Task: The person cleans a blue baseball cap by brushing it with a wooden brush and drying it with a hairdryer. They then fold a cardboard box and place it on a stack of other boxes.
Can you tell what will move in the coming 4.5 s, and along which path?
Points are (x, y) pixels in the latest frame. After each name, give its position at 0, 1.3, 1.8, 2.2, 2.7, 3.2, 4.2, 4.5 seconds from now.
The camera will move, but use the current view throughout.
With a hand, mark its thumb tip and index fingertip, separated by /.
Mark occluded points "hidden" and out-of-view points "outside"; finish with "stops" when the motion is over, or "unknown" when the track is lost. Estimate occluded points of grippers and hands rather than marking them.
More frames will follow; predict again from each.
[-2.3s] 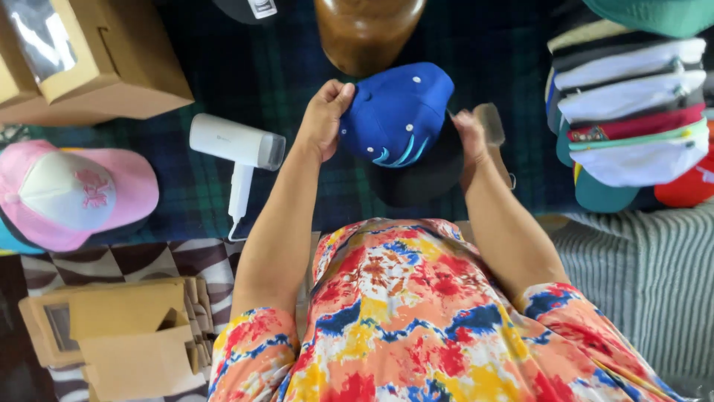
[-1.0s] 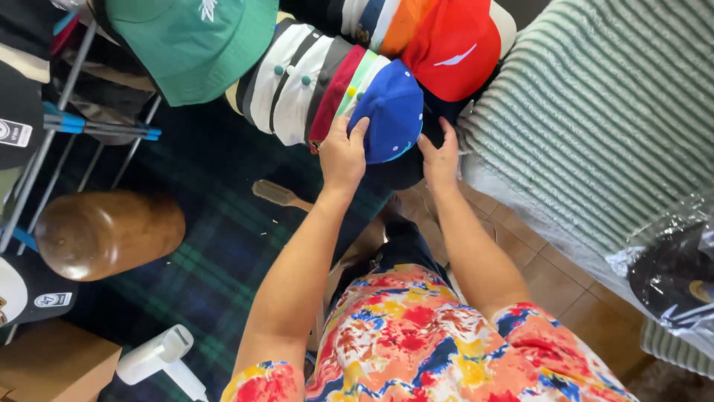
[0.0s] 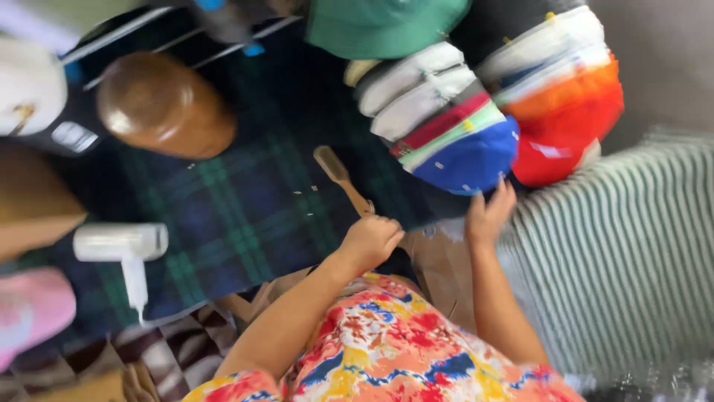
blue baseball cap with black brim: (474, 160) (460, 180) stops
cardboard box with clear window: (31, 203) outside outside (99, 209) (254, 174) (228, 170) (244, 210) (244, 209)
left hand: (403, 234)/(397, 233) outside outside outside (214, 267)/(204, 260) (209, 239)/(202, 235) (176, 226)/(168, 203) (179, 221)/(165, 204)
right hand: (478, 194)/(498, 178) (115, 255)/(126, 246) (123, 236)/(135, 229) (189, 187)/(162, 200) (290, 190)/(284, 176) (230, 174)/(248, 150) (207, 244)/(209, 223) (191, 265)/(191, 229)

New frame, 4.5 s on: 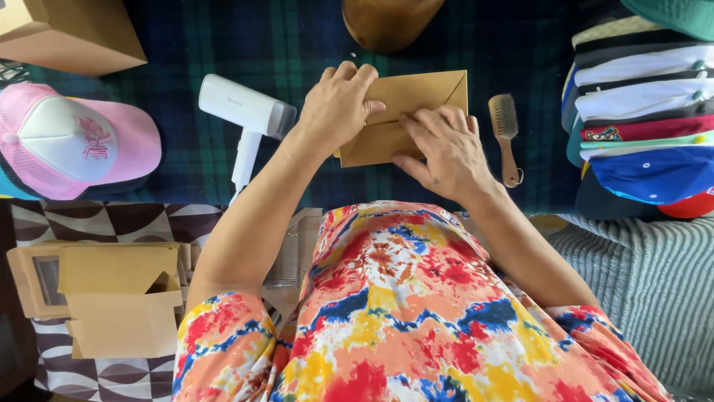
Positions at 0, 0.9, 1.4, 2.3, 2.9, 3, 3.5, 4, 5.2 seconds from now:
cardboard box with clear window: (402, 118) (410, 125) (410, 124) (412, 120) (412, 119) (413, 115) (422, 118) (412, 115) (414, 95)
left hand: (383, 103)/(374, 77) (393, 96)/(377, 84) (394, 91)/(375, 81) (389, 131)/(389, 64) (389, 94)/(358, 60) (403, 117)/(358, 52) (380, 109)/(345, 46) (355, 119)/(355, 67) (327, 119)/(297, 101)
right hand: (395, 157)/(405, 118) (424, 135)/(444, 116) (443, 124)/(459, 104) (470, 114)/(463, 95) (446, 123)/(458, 88) (455, 114)/(462, 92) (482, 115)/(478, 136) (433, 143)/(446, 116) (365, 167)/(350, 154)

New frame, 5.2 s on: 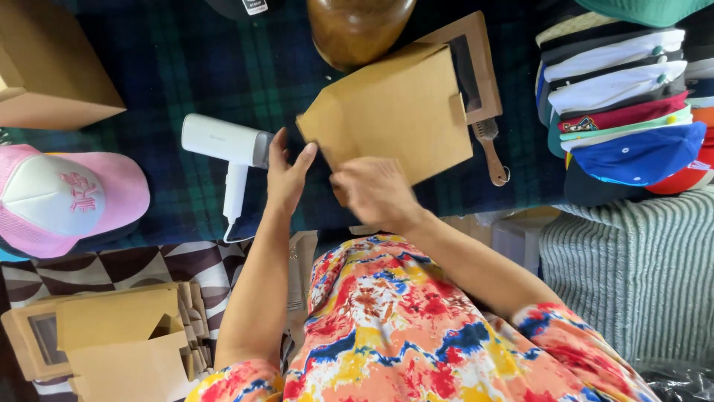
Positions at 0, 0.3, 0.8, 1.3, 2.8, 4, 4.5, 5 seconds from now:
cardboard box with clear window: (393, 114) (401, 110) (413, 162) (377, 170) (391, 168) (110, 379) (126, 342) (123, 349)
left hand: (311, 147)/(280, 132) (336, 116)/(294, 85) (368, 186)/(341, 173) (324, 203)/(310, 204) (341, 196)/(312, 194) outside (161, 350)/(144, 366) (155, 352)/(147, 363)
right hand: (354, 190)/(338, 179) (455, 159)/(478, 144) (478, 143)/(477, 137) (392, 168)/(414, 143) (418, 183)/(447, 151) (135, 322)/(99, 309) (150, 316)/(132, 295) (119, 324)/(111, 299)

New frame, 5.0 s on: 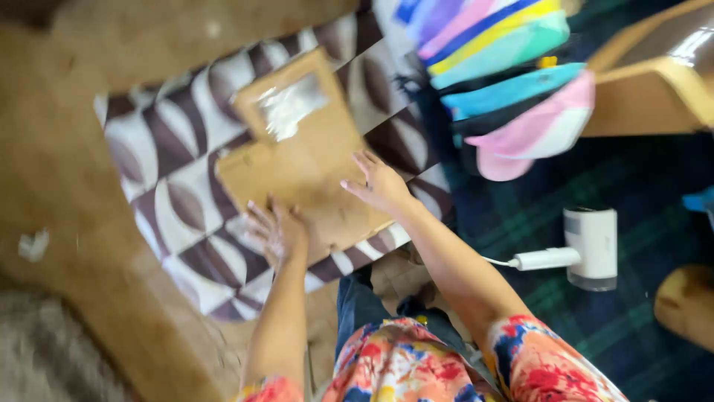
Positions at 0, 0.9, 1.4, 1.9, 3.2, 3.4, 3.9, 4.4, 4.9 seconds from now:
cardboard box with clear window: (653, 76) outside outside (618, 372) outside outside outside outside outside
left hand: (291, 205)/(267, 196) (542, 245)/(550, 214) outside/(677, 366) outside (659, 384)/outside (658, 384)/outside outside outside outside/(704, 396)
right hand: (347, 180)/(358, 155) outside outside (581, 392)/(608, 381) outside outside outside outside outside

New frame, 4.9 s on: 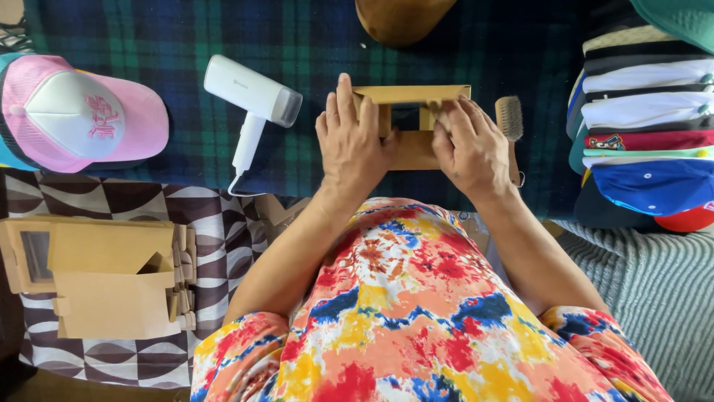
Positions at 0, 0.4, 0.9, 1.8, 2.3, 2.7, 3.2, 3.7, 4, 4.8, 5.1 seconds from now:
cardboard box with clear window: (408, 126) (421, 123) (412, 122) (424, 149) (433, 133) (413, 124) (466, 127) (427, 120) (429, 121) (404, 145) (406, 147)
left hand: (395, 133)/(368, 101) (352, 113)/(349, 77) (373, 122)/(374, 81) (357, 138)/(371, 90) (352, 170)/(333, 154) (335, 184)/(328, 134) (421, 114)/(405, 102) (359, 106)/(364, 117) (389, 131)/(375, 109) (354, 160)/(351, 142) (345, 149)/(332, 123)
right hand: (436, 124)/(443, 100) (500, 123)/(497, 106) (403, 173)/(409, 130) (467, 196)/(496, 151) (535, 147)/(496, 147) (495, 147)/(470, 145) (499, 168)/(496, 150) (465, 163)/(490, 148) (458, 158)/(486, 132) (414, 130)/(422, 113) (397, 120)/(401, 98)

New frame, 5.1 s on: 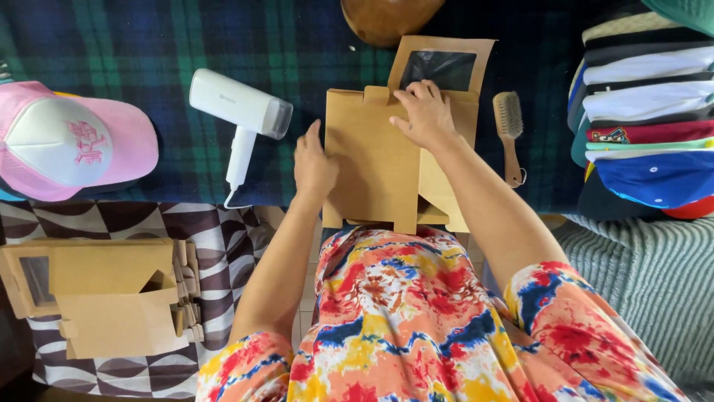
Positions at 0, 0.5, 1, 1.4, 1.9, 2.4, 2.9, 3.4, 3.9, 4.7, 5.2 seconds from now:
cardboard box with clear window: (402, 147) (402, 146) (402, 146) (411, 148) (414, 150) (397, 152) (403, 150) (400, 146) (398, 149) (206, 310) (126, 291)
left hand: (339, 154)/(323, 128) (388, 123)/(379, 91) (403, 193)/(392, 151) (402, 192)/(399, 159) (393, 195)/(395, 164) (427, 219)/(428, 182) (417, 207)/(413, 177) (406, 121)/(392, 89) (344, 127)/(332, 132) (193, 358)/(209, 352) (137, 310)/(123, 328)
right hand: (391, 119)/(394, 96) (407, 154)/(419, 122) (424, 143)/(436, 117) (447, 225)/(451, 215) (434, 222)/(441, 208) (458, 224)/(457, 216) (431, 210)/(437, 190) (412, 138)/(432, 104) (417, 126)/(443, 92) (184, 277)/(157, 251) (122, 279)/(108, 254)

